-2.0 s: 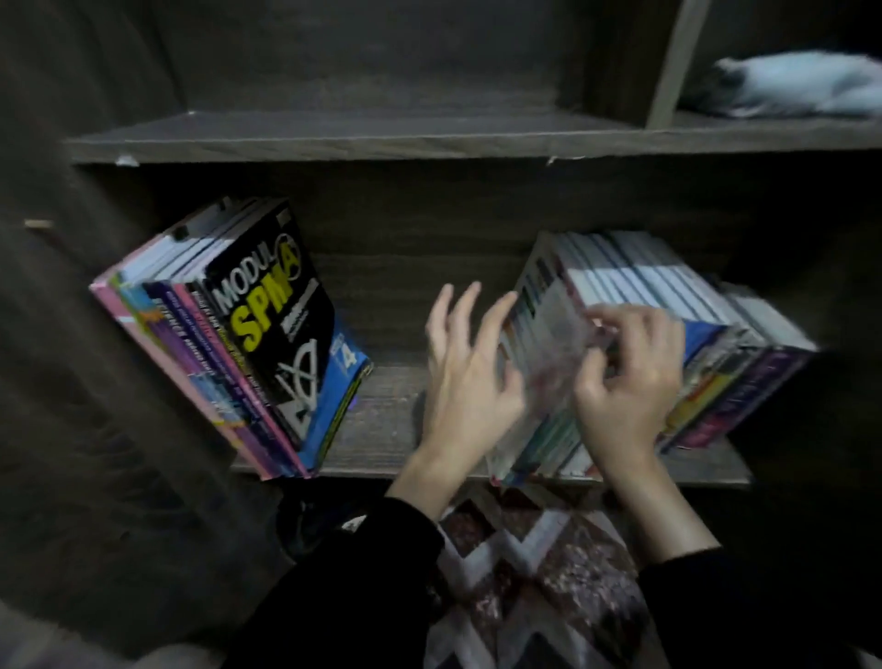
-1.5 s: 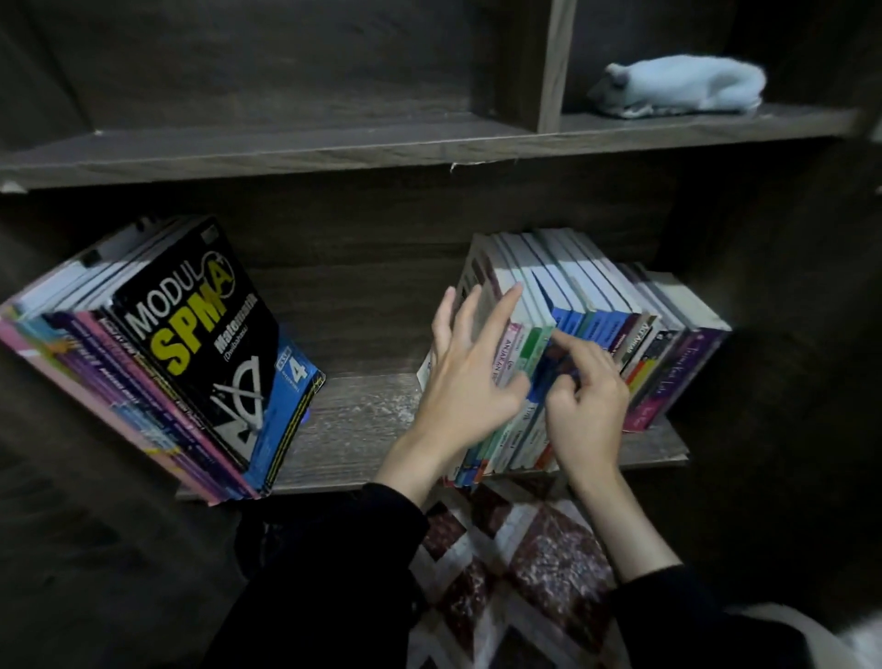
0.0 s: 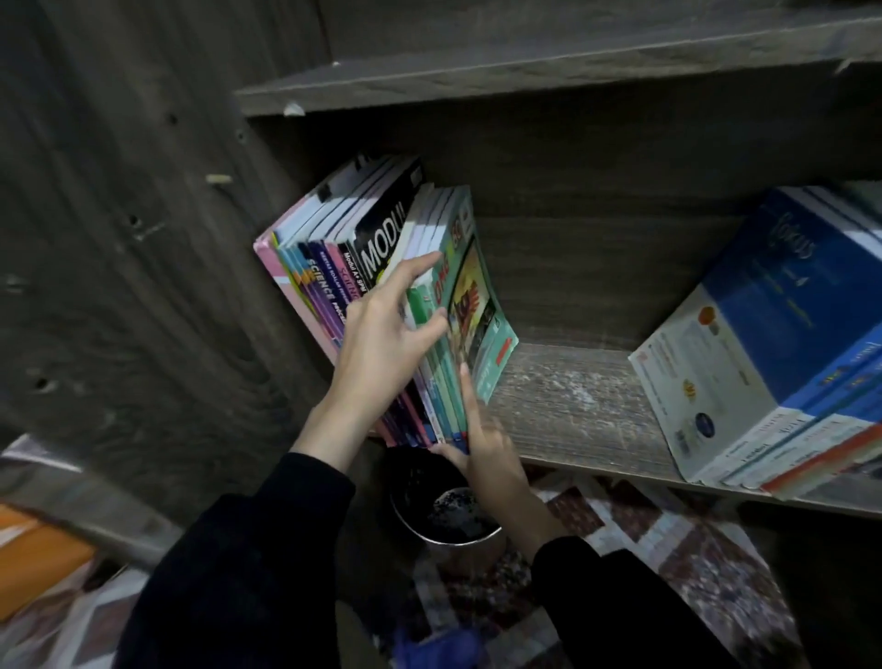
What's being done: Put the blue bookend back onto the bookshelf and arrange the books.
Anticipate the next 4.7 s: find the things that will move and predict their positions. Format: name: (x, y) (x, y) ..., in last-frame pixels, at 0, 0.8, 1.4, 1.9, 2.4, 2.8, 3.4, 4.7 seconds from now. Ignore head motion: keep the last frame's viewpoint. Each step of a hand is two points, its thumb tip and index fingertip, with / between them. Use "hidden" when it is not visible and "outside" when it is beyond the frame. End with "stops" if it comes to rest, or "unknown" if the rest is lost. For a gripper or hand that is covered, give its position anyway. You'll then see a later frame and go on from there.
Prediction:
bunch of thin workbooks with green OMG cover: (452, 310) (439, 312) (435, 311) (403, 321) stops
bunch of blue Fokus books and teal Strategi book: (765, 338) (765, 338) (765, 338) (765, 338) (710, 314) (665, 332) (474, 319) (427, 316)
left hand: (447, 308)/(440, 247) (410, 437)/(336, 378) (436, 415)/(380, 353) (862, 315)/outside (874, 331)/outside (786, 320)/(807, 233) (494, 298)/(488, 225) (573, 312)/(583, 242)
right hand: (425, 448)/(465, 365) (443, 451)/(459, 354) (479, 411)/(501, 321) outside (854, 363)/(858, 264) (675, 464)/(747, 376) (484, 434)/(506, 358) (676, 390)/(659, 344)

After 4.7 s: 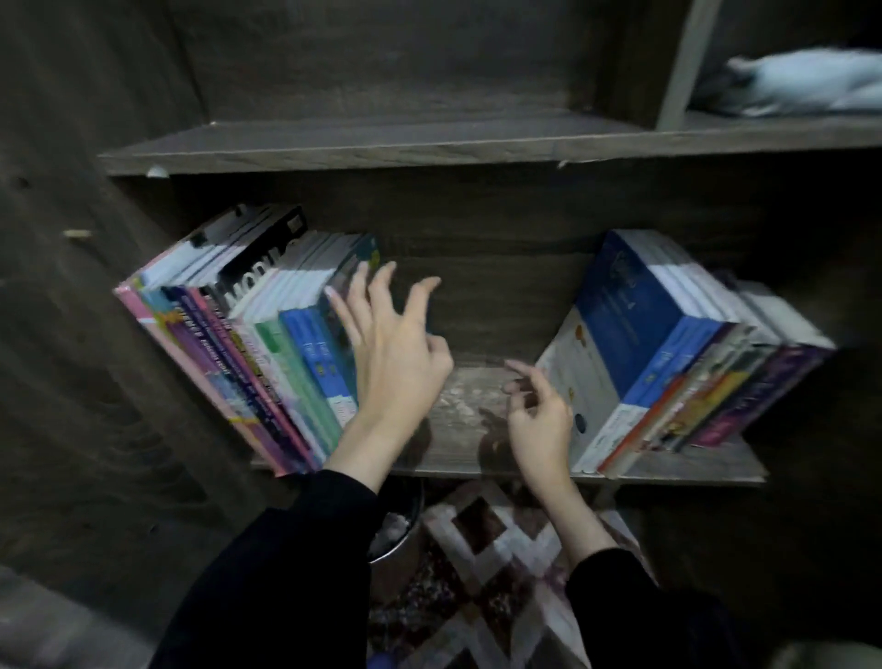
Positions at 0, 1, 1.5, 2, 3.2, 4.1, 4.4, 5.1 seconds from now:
bunch of blue Fokus books and black Hot Tips book: (648, 345) (631, 347) (617, 346) (533, 346) (393, 346) (385, 346) stops
bunch of small books with dark green and white covers: hidden (665, 351) (665, 351) (665, 351) (665, 351) (665, 351) (674, 344) (630, 352)
left hand: (421, 338)/(427, 281) (684, 346)/(675, 276) (672, 344)/(665, 276) (561, 332)/(544, 267) (411, 443)/(361, 402) (599, 413)/(558, 361) (704, 379)/(683, 308) (690, 349)/(684, 307)
right hand: (519, 397)/(503, 360) (687, 385)/(701, 319) (575, 466)/(650, 401) (511, 452)/(553, 387) (408, 439)/(426, 379) (679, 392)/(666, 353) (748, 377)/(765, 322) (713, 389)/(725, 327)

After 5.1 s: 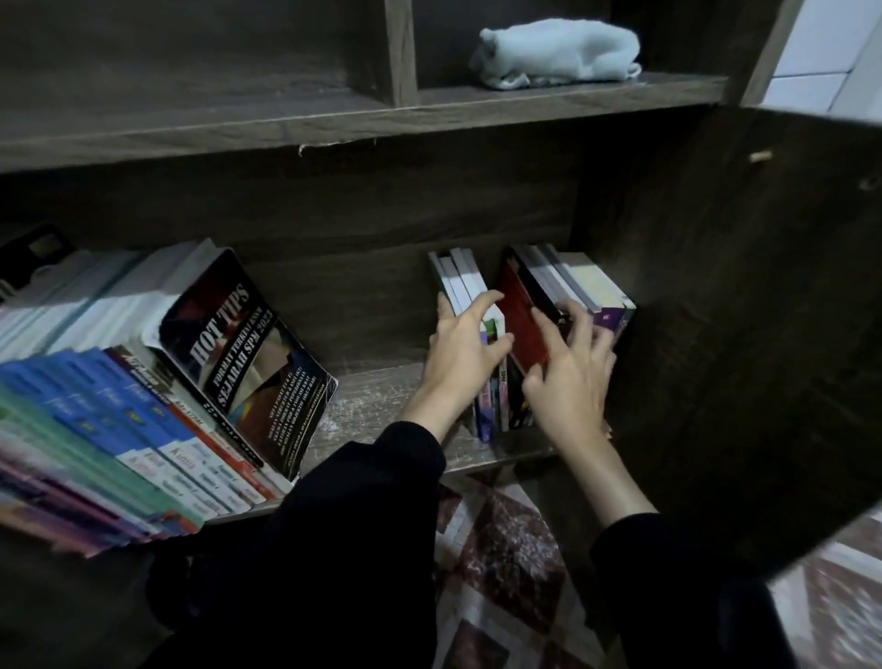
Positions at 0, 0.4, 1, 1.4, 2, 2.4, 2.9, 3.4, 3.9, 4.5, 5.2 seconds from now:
bunch of small books with dark green and white covers: (471, 338) (441, 347) (269, 365) (267, 367) (261, 365) (260, 362) (190, 349) stops
bunch of small books with red cover and thick purple novel: (554, 310) (554, 310) (554, 310) (554, 310) (554, 310) (554, 310) (554, 310) (556, 328) (532, 328) (536, 325) (528, 325)
left hand: (511, 330)/(503, 287) (457, 339)/(456, 296) (274, 361)/(276, 312) (243, 387)/(259, 309) (252, 375)/(289, 302) (249, 374)/(287, 302) (362, 375)/(349, 302) (564, 378)/(546, 287) (555, 344)/(543, 279) (558, 322)/(545, 276) (548, 322)/(537, 276)
right hand: (540, 364)/(540, 302) (453, 444)/(479, 360) (288, 464)/(297, 383) (298, 464)/(303, 379) (293, 468)/(307, 379) (301, 455)/(319, 373) (450, 368)/(451, 312) (600, 366)/(601, 301) (565, 368)/(548, 303) (564, 388)/(567, 328) (509, 397)/(556, 317)

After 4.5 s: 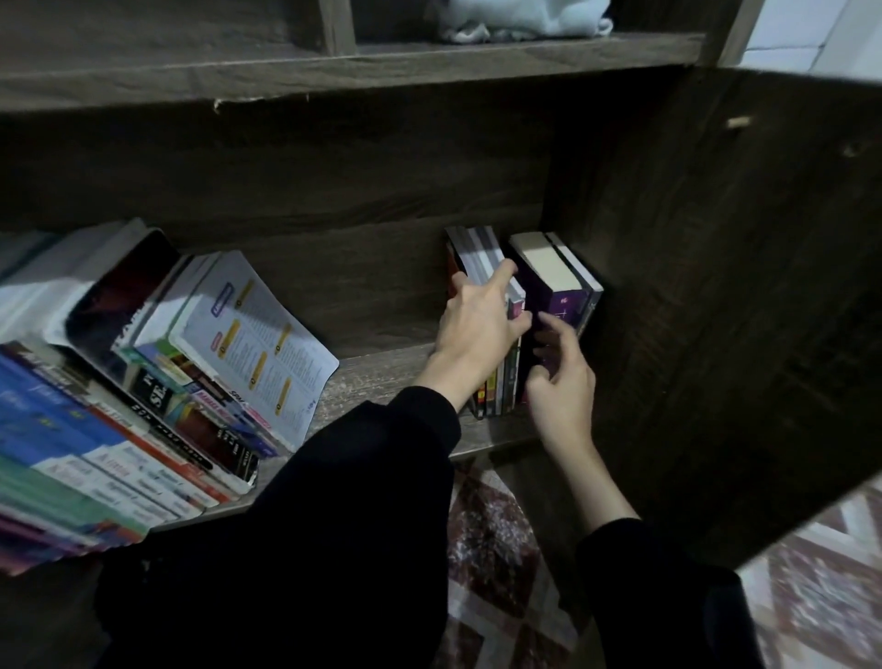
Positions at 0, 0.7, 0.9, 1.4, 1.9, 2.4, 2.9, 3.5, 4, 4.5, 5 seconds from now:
bunch of small books with red cover and thick purple novel: (503, 310) (495, 311) (461, 319) (300, 343) stops
dark grey paperback book: (582, 287) (582, 287) (582, 287) (582, 287) (582, 287) (582, 287) (541, 299) (460, 312) (312, 323) (342, 339) (340, 338)
left hand: (528, 307)/(514, 258) (517, 306)/(505, 258) (479, 313)/(465, 264) (289, 332)/(277, 286) (262, 401)/(263, 280) (258, 401)/(251, 300) (317, 387)/(288, 283) (293, 381)/(286, 287) (285, 372)/(285, 285) (285, 372)/(285, 284) (296, 373)/(289, 279)
right hand: (534, 376)/(536, 313) (478, 386)/(527, 301) (452, 388)/(494, 300) (299, 415)/(326, 306) (302, 459)/(342, 348) (304, 446)/(343, 348) (533, 318)/(576, 257) (491, 329)/(495, 293) (336, 357)/(324, 325) (343, 436)/(367, 352) (315, 450)/(372, 352)

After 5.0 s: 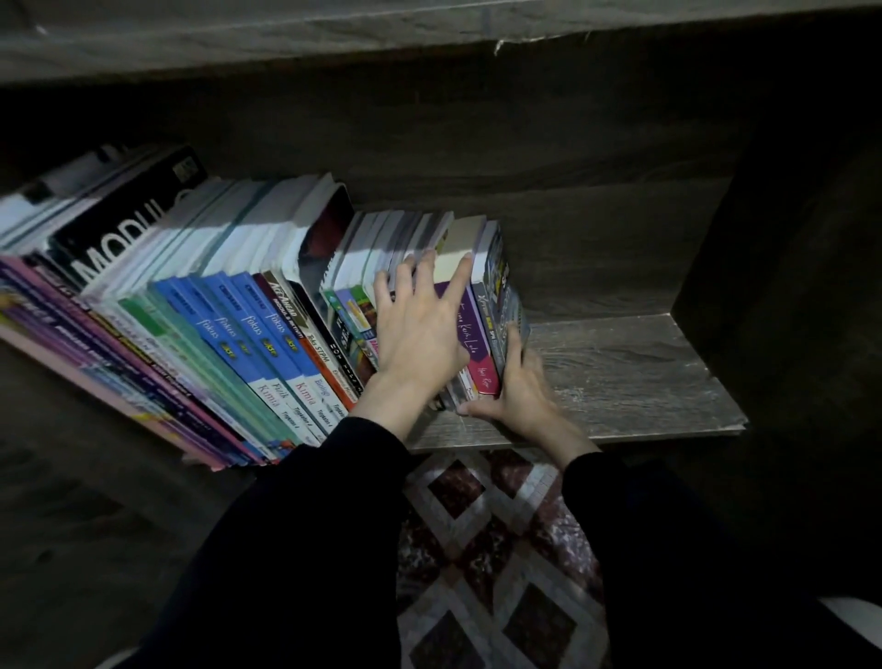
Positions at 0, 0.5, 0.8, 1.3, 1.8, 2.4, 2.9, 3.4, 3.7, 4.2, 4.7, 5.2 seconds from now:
left hand: (460, 332)/(470, 239) (450, 431)/(415, 400) (459, 418)/(426, 405) (420, 441)/(414, 413) (203, 451)/(206, 441) (209, 441)/(217, 420) (296, 438)/(167, 438) (339, 434)/(279, 394) (445, 392)/(377, 332) (435, 386)/(376, 329) (378, 444)/(400, 421) (262, 640)/(251, 605)
right hand: (457, 410)/(516, 322) (452, 403)/(517, 321) (454, 405)/(518, 317) (469, 408)/(518, 357) (291, 469)/(276, 463) (275, 465)/(254, 460) (336, 457)/(368, 422) (454, 419)/(440, 400) (518, 317)/(516, 322) (506, 303)/(476, 318) (513, 361)/(516, 349) (312, 650)/(315, 587)

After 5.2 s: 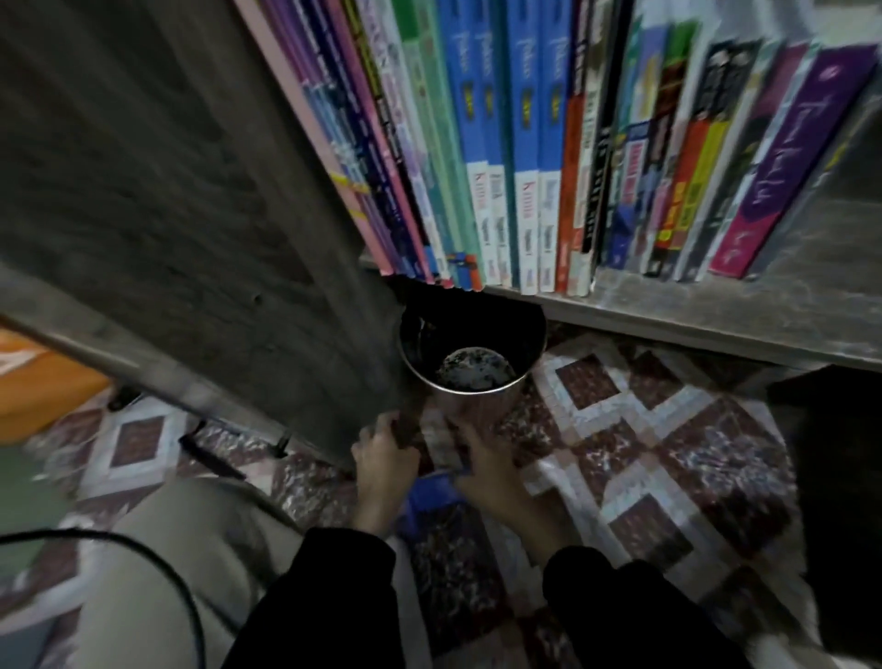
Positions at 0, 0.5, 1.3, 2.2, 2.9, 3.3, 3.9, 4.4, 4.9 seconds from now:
blue bookend: (429, 497) (404, 461) hidden outside outside outside outside outside outside
left hand: (405, 448)/(395, 417) (392, 468)/(382, 469) (649, 355)/(649, 354) outside outside (788, 135)/outside (865, 100)/outside (808, 132)/(867, 3) (770, 145)/outside
right hand: (450, 472)/(451, 422) (397, 503)/(411, 498) (705, 350)/(696, 316) outside outside outside outside outside (830, 182)/(777, 195)

